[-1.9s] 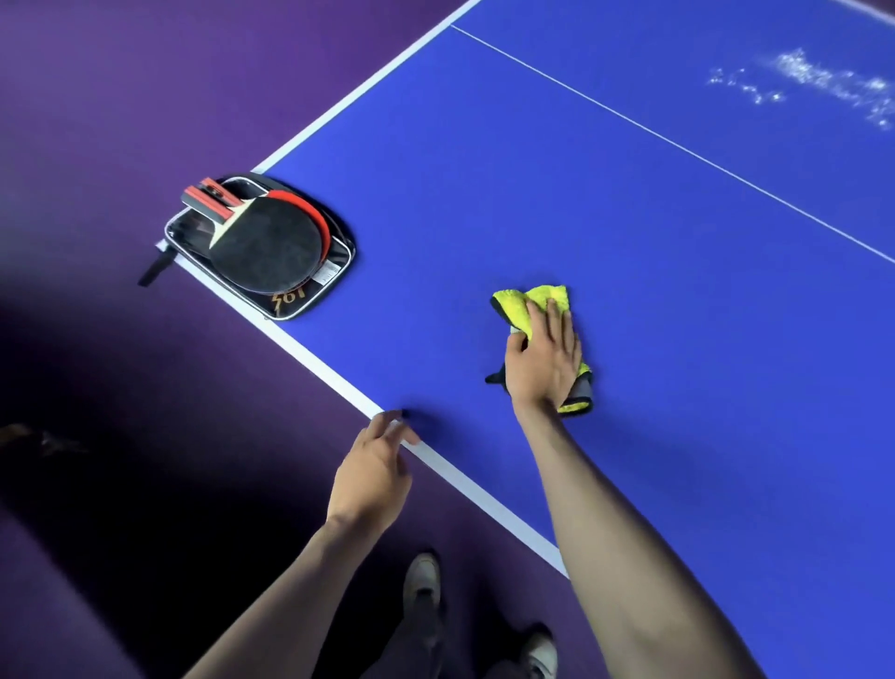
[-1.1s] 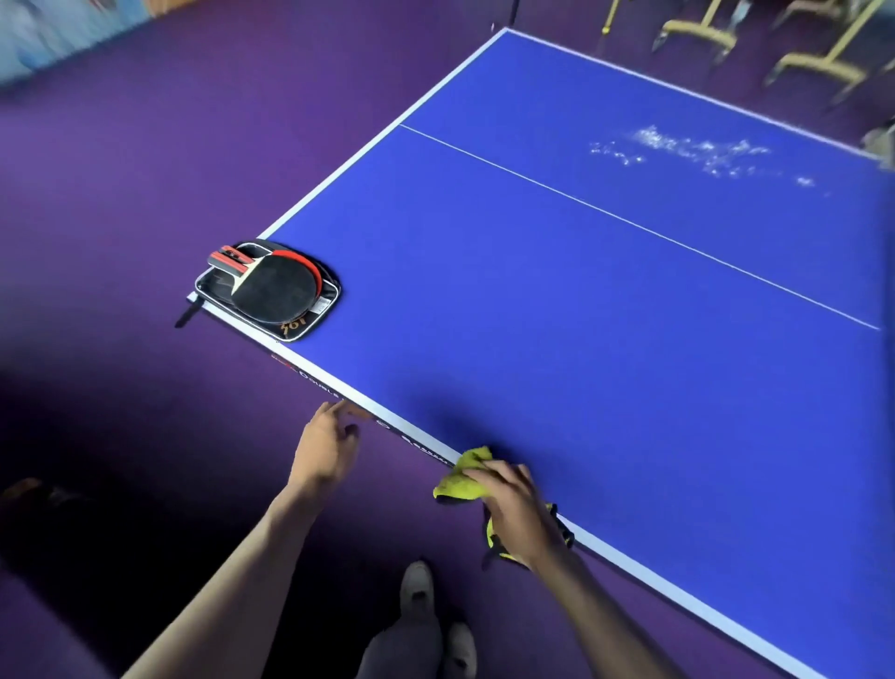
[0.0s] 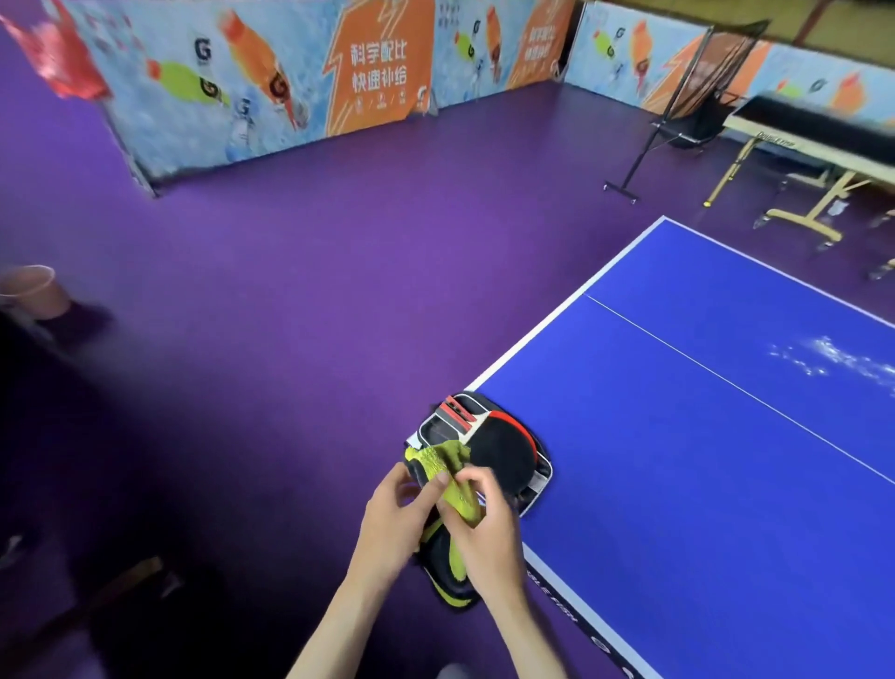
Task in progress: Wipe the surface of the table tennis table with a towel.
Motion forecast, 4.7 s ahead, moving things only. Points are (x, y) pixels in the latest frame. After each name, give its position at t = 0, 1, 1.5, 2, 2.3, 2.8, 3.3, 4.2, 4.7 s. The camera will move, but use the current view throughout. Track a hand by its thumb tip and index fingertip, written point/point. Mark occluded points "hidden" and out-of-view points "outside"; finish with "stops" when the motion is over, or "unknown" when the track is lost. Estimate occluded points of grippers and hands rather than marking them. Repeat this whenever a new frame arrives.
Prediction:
yellow-green towel with dark trim: (447, 515) (384, 220) (449, 192) (542, 171) (575, 166) (628, 174) (671, 202) (670, 228) (659, 239)
left hand: (447, 468)/(441, 473) (390, 193)/(384, 196) (433, 185)/(439, 189) (542, 150)/(530, 148) (583, 146)/(574, 145) (631, 162)/(637, 162) (669, 196)/(684, 196) (669, 213)/(678, 214) (661, 214)/(671, 215)
right hand: (439, 501)/(454, 483) (387, 234)/(393, 251) (462, 193)/(468, 196) (548, 183)/(551, 189) (573, 190)/(578, 192) (644, 183)/(654, 186) (676, 213)/(685, 210) (673, 220)/(690, 224) (662, 230)/(678, 239)

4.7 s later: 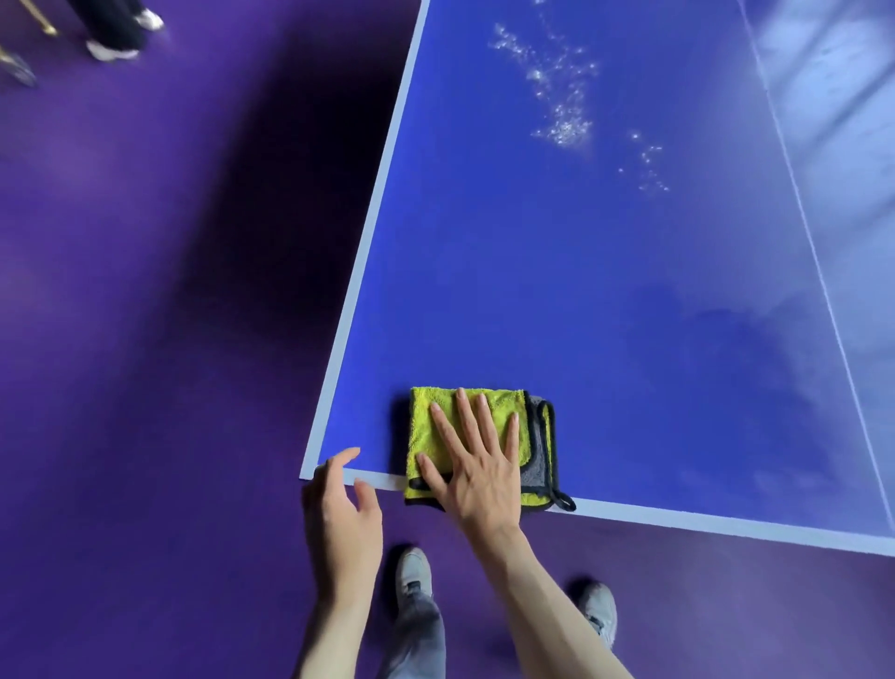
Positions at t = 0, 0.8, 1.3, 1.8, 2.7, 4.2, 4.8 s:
yellow-green towel with dark trim: (481, 448) outside (704, 443) (393, 381) (739, 386) (413, 286) (705, 288)
left hand: (356, 486)/(358, 455) (696, 508)/(706, 485) (498, 487)/(511, 455) (280, 417)/(290, 383) (584, 392)/(600, 375) (392, 353)/(355, 335) (601, 306)/(584, 284)
right hand: (424, 453)/(443, 403) (850, 484)/(867, 436) (672, 446)/(664, 395) (359, 385)/(351, 350) (708, 391)/(702, 347) (375, 294)/(371, 263) (674, 284)/(670, 257)

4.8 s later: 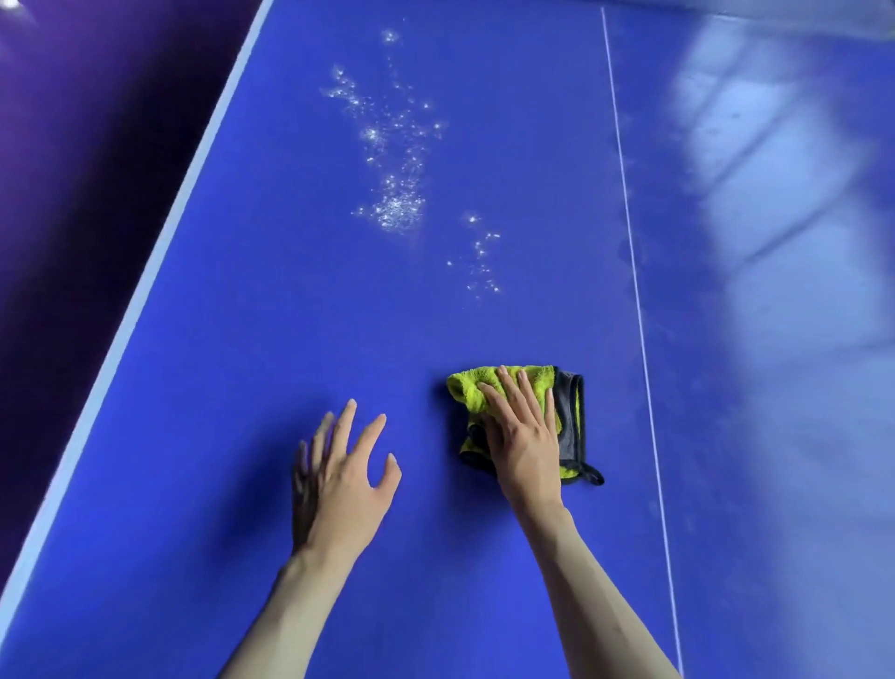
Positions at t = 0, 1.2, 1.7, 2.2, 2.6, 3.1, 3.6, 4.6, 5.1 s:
yellow-green towel with dark trim: (520, 423) (187, 339) (332, 334) (593, 372) (640, 343) (338, 273) (203, 262) (586, 266) (350, 217)
left hand: (385, 461)/(375, 424) (184, 457)/(200, 433) (279, 436)/(271, 417) (376, 351)/(357, 317) (369, 357)/(351, 320) (252, 362)/(244, 332) (204, 378)/(191, 337) (363, 318)/(364, 284) (357, 321)/(363, 294)
right hand: (490, 414)/(485, 383) (141, 344)/(126, 312) (306, 342)/(291, 311) (566, 361)/(565, 330) (603, 322)/(616, 300) (304, 271)/(299, 234) (178, 268)/(158, 245) (562, 258)/(564, 234) (323, 221)/(311, 196)

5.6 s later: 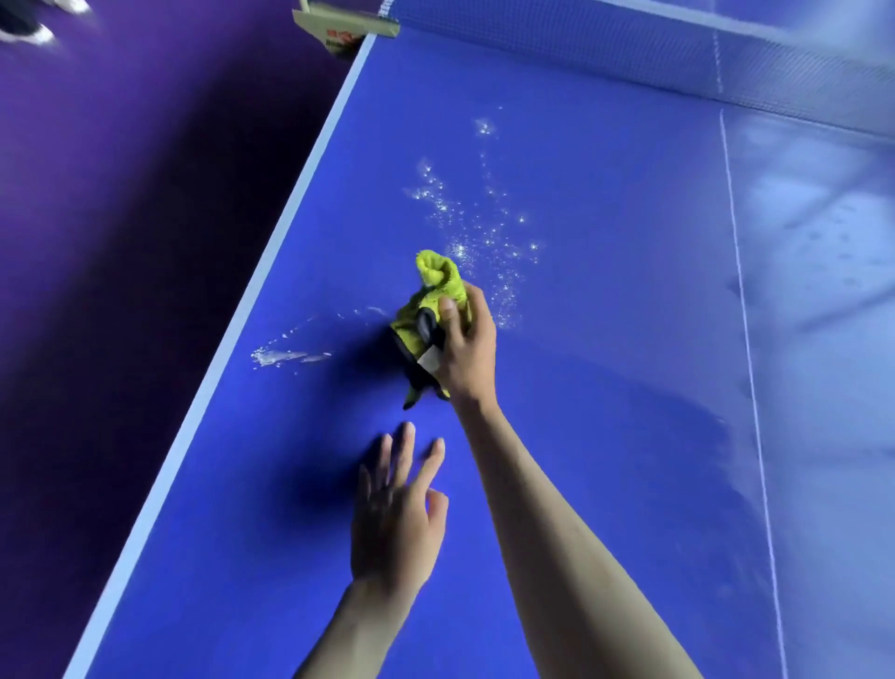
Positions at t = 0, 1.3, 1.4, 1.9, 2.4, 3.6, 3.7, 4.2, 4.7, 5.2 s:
yellow-green towel with dark trim: (431, 322) (431, 361) (374, 352) (210, 283) (367, 363) (470, 444) (460, 479) outside outside outside
left hand: (422, 494)/(431, 443) (287, 480)/(299, 449) (271, 486)/(281, 440) (268, 479)/(279, 440) (279, 477)/(283, 439) (417, 477)/(406, 473) (440, 523)/(406, 507) outside outside outside
right hand: (446, 301)/(441, 303) (388, 354)/(393, 328) (331, 347)/(334, 321) (211, 262)/(224, 257) (333, 343)/(333, 322) (541, 412)/(475, 398) (534, 449)/(461, 430) unknown

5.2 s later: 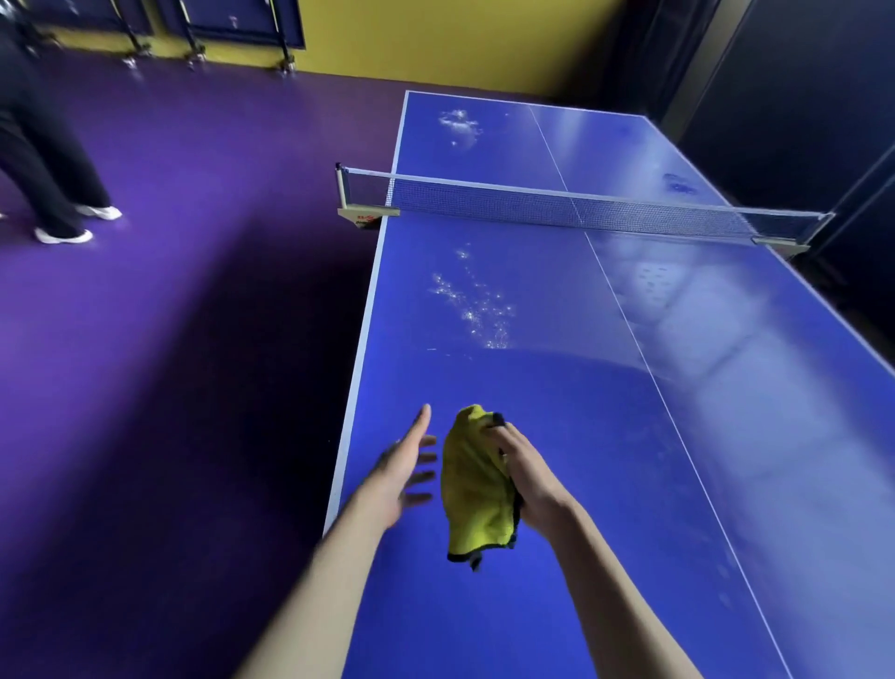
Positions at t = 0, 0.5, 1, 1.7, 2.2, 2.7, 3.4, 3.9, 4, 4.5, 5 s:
yellow-green towel with dark trim: (480, 484) (473, 472) (493, 455) (562, 554) (610, 535) (519, 544) (444, 526) (518, 475) (535, 455) (629, 394) (687, 379)
left hand: (428, 408)/(440, 448) (414, 411)/(459, 435) (485, 427)/(472, 400) (573, 521)/(563, 475) (633, 472)/(617, 441) (514, 476)/(497, 462) (370, 455)/(374, 458) (457, 417)/(461, 420) (470, 407)/(473, 407) (539, 385)/(547, 370) (528, 410)/(538, 401)
right hand: (479, 431)/(470, 441) (488, 416)/(493, 440) (523, 424)/(528, 443) (601, 496)/(594, 494) (632, 507)/(594, 491) (533, 514)/(510, 503) (467, 510)/(452, 504) (529, 459)/(517, 458) (536, 443)/(527, 445) (644, 378)/(641, 382) (673, 368)/(684, 376)

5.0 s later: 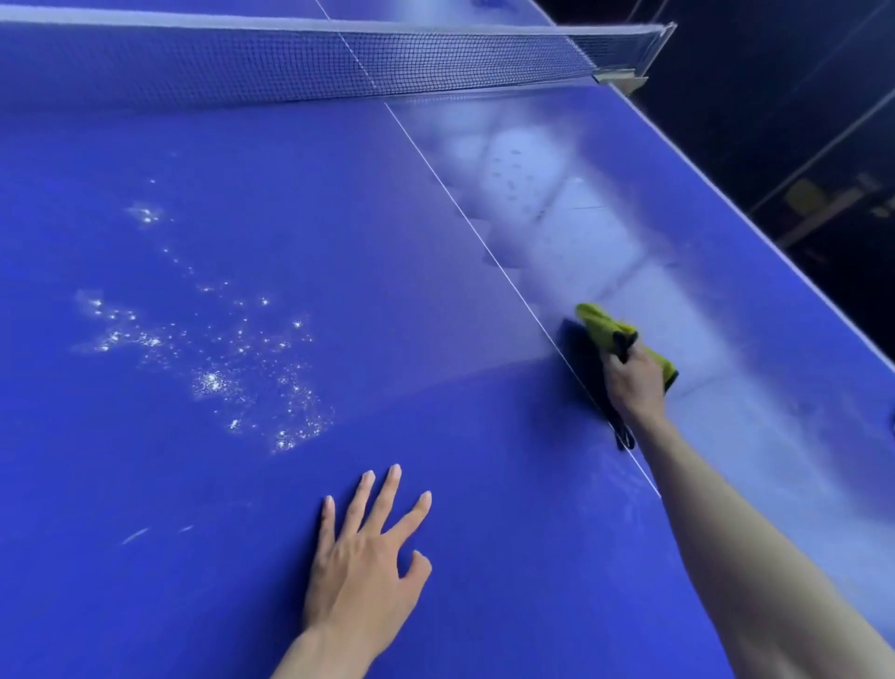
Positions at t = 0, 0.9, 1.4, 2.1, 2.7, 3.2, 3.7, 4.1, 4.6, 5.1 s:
yellow-green towel with dark trim: (622, 364) (581, 385) (383, 443) (42, 518) (171, 463) outside (360, 385) (545, 306) (517, 322) (202, 413)
left hand: (412, 570)/(420, 514) (425, 557)/(433, 505) (189, 638)/(214, 634) outside outside outside (209, 584)/(237, 538) (268, 536)/(269, 501) (259, 524)/(269, 487) (250, 543)/(254, 525)
right hand: (603, 354)/(611, 353) (561, 381)/(566, 370) (359, 476)/(364, 403) (59, 507)/(38, 511) (164, 508)/(144, 461) outside (367, 365)/(364, 360) (531, 318)/(516, 293) (505, 340)/(509, 319) (210, 444)/(169, 406)

